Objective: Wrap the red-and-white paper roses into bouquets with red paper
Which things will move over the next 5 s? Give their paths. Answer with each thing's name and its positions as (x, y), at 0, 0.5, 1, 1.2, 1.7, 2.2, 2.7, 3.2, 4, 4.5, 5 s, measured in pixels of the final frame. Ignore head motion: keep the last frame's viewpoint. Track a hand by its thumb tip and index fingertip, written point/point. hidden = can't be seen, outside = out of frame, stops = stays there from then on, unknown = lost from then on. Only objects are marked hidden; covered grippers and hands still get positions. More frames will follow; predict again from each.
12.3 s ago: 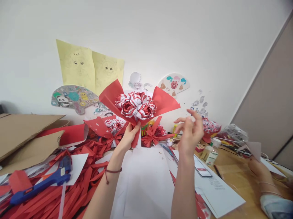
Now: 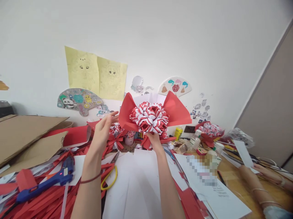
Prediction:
red-and-white paper rose bouquet in red wrap: (151, 117) (142, 119) (145, 117) (143, 115) (144, 118) (140, 114) (122, 115) (121, 115) (124, 115) (128, 115) (134, 115)
left hand: (113, 116)/(118, 112) (125, 122)/(128, 120) (136, 128)/(136, 123) (141, 130)/(141, 127) (142, 133)/(142, 134) (138, 127)/(138, 127) (135, 126)/(135, 125) (135, 126)/(135, 126) (138, 128)/(137, 129) (139, 128)/(138, 130) (139, 128)/(141, 137)
right hand: (144, 128)/(144, 128) (138, 134)/(140, 128) (139, 130)/(138, 128) (138, 131)/(137, 127) (138, 137)/(137, 133) (137, 146)/(137, 127) (138, 145)/(136, 128) (140, 141)/(137, 130) (145, 139)/(139, 130) (138, 132)/(137, 129) (139, 131)/(137, 130)

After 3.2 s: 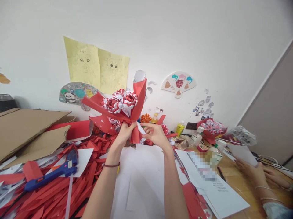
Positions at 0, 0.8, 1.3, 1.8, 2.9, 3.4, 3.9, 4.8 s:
red-and-white paper rose bouquet in red wrap: (124, 109) (126, 110) (130, 110) (137, 111) (153, 109) (150, 110) stops
left hand: (138, 122)/(138, 121) (141, 123)/(140, 125) (142, 123)/(140, 125) (142, 123)/(144, 133) (148, 130)/(150, 125) (145, 130)/(146, 127) (146, 132)/(147, 131) (144, 132)/(145, 132)
right hand: (143, 136)/(139, 125) (147, 135)/(141, 126) (141, 127)/(140, 124) (142, 126)/(139, 126) unknown

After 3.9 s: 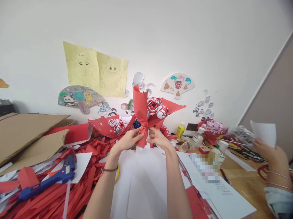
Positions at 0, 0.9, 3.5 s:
red-and-white paper rose bouquet in red wrap: (149, 113) (147, 112) (146, 129)
left hand: (145, 134)/(146, 133) (143, 134)/(145, 135) (142, 144)/(143, 145)
right hand: (145, 141)/(143, 130) (145, 140)/(142, 129) (203, 140)/(190, 142)

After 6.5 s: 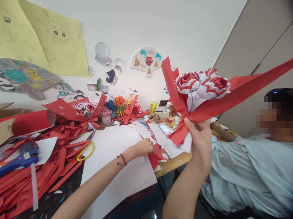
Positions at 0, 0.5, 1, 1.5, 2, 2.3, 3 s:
red-and-white paper rose bouquet in red wrap: (199, 97) (203, 98) (186, 104) (125, 103) (131, 105) (136, 104) (140, 106)
small red paper piece: (155, 153) (152, 132) (134, 110) (107, 128) (119, 123) (122, 118) (126, 114)
left hand: (153, 152)/(149, 154) (148, 128)/(150, 128) (131, 105)/(128, 104) (110, 104)/(110, 105) (122, 115)/(124, 114) (127, 121)/(131, 113) (122, 114)/(126, 106)
right hand: (186, 120)/(187, 117) (187, 120)/(189, 118) (163, 115)/(164, 111) (119, 116)/(119, 114) (125, 116)/(124, 115) (129, 115)/(127, 115) (132, 116)/(131, 113)

